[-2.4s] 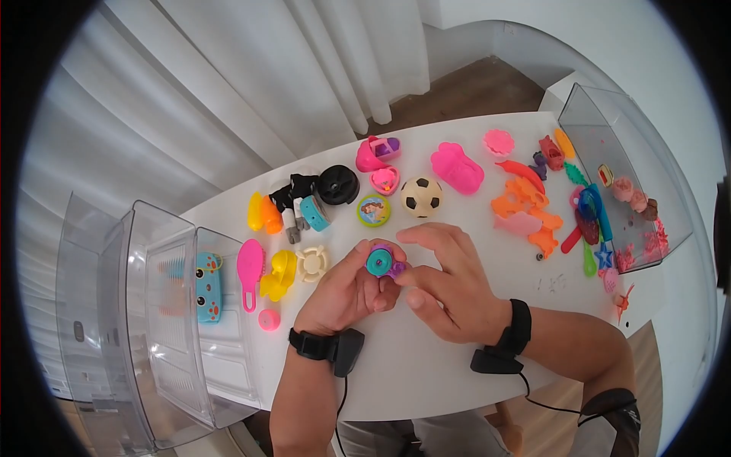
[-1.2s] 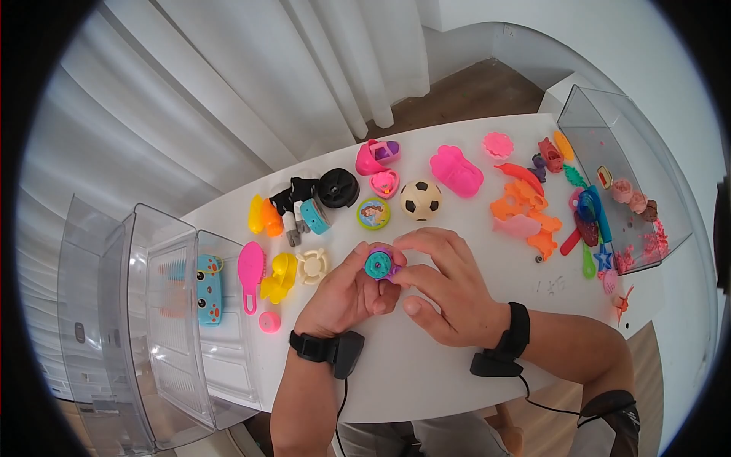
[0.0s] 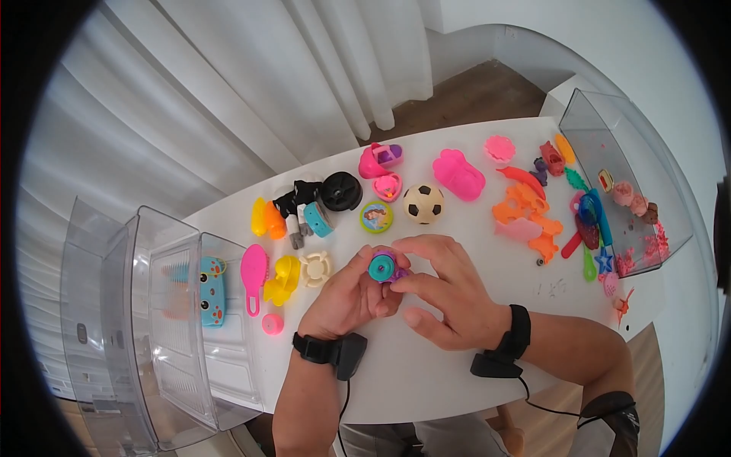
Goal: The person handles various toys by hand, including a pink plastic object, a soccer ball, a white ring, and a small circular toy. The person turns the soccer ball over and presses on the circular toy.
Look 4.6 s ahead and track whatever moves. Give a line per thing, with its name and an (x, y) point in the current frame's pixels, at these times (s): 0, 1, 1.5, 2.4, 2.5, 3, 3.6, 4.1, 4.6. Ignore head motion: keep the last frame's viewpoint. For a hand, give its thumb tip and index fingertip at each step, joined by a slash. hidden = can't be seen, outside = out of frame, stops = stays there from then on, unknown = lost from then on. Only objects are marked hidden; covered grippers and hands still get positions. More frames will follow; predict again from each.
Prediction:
teal and purple circular toy: (384, 267) (383, 267) (384, 268) (383, 267) (382, 267) (383, 267) (386, 267) (383, 272) (381, 298)
left hand: (361, 241)/(399, 259) (363, 241)/(402, 259) (361, 241)/(402, 259) (360, 245)/(402, 260) (360, 245)/(401, 260) (363, 242)/(401, 261) (368, 243)/(401, 259) (360, 257)/(397, 266) (354, 285)/(393, 290)
right hand: (404, 314)/(401, 280) (405, 307)/(404, 283) (406, 310)/(402, 277) (404, 306)/(405, 280) (404, 305)/(403, 277) (405, 304)/(403, 270) (408, 286)/(422, 276) (418, 268)/(433, 282) (429, 281)/(442, 294)

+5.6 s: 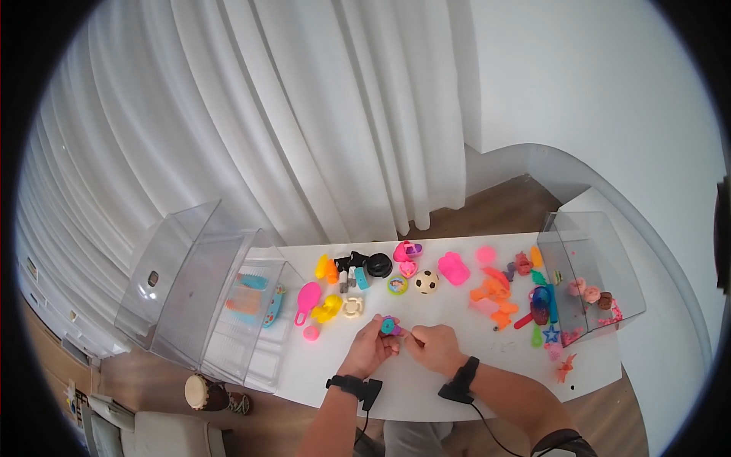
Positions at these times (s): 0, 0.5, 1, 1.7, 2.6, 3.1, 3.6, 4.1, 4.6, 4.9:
teal and purple circular toy: (389, 327) (388, 326) (390, 325) (432, 305) (422, 303) stops
left hand: (377, 315)/(398, 322) (374, 314)/(397, 322) (374, 314)/(397, 322) (417, 295)/(439, 302) (411, 290)/(431, 301) stops
right hand: (406, 334)/(419, 343) (406, 336)/(418, 344) (410, 335)/(422, 344) (442, 315)/(443, 301) (432, 319)/(433, 304) (430, 322)/(432, 307) (428, 324)/(431, 304) (432, 319)/(438, 291) (430, 322)/(432, 311) (429, 323)/(429, 304)

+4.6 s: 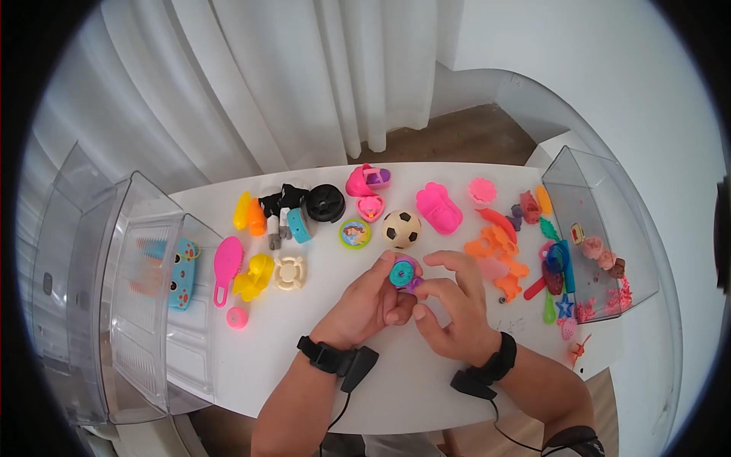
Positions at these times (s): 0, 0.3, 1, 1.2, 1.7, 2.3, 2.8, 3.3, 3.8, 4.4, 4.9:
right hand: (419, 306)/(422, 289) (417, 307)/(418, 278) (403, 319)/(397, 288) (403, 319)/(399, 294) (401, 316)/(398, 272) (408, 308)/(406, 268) (405, 327)/(404, 292) (413, 320)/(416, 278) (416, 321)/(417, 287) (421, 311)/(421, 277) (420, 311)/(424, 289)

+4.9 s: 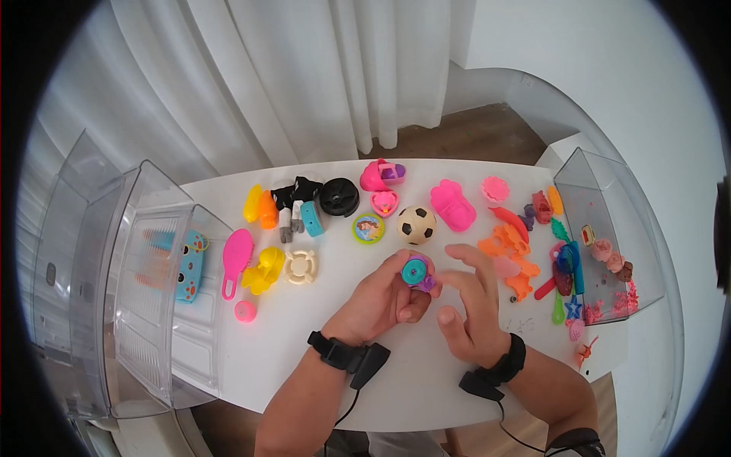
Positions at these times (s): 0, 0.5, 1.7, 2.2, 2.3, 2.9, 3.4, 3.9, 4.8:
teal and purple circular toy: (417, 272) (403, 280) (387, 287) stops
white plastic ring: (302, 266) (302, 266) (288, 273) (352, 315) (352, 313) (353, 312) (387, 334) (396, 317) (398, 330)
left hand: (400, 248)/(431, 271) (387, 253)/(420, 274) (329, 294)/(301, 263) (362, 329)/(325, 289) (365, 331)/(328, 288) (370, 326)/(332, 301) (389, 333)/(393, 332) (402, 341)/(398, 305) (395, 351)/(389, 307)
right hand: (436, 309)/(439, 287) (441, 289)/(454, 298) (467, 299)/(476, 310) (468, 302)/(476, 311) (467, 303)/(475, 313) (470, 314)/(477, 319) (428, 328)/(428, 317) (411, 319)/(416, 315) (406, 352)/(403, 303)

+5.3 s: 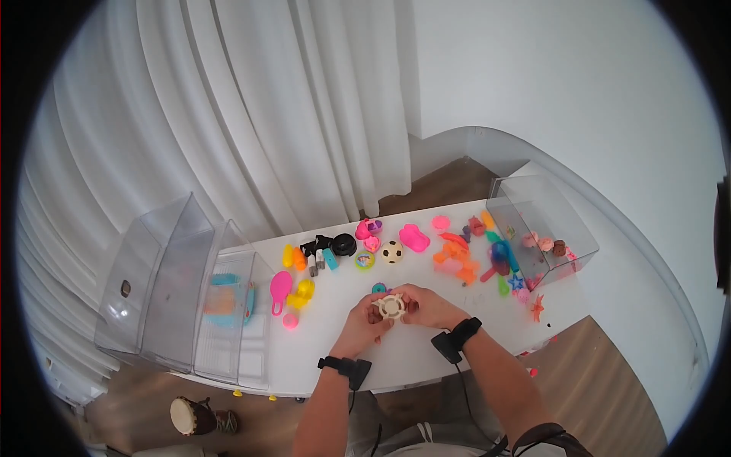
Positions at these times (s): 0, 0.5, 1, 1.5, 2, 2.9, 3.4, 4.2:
left hand: (393, 321)/(387, 297) (395, 321)/(387, 299) (393, 318)/(385, 299) (385, 305)/(384, 304) stops

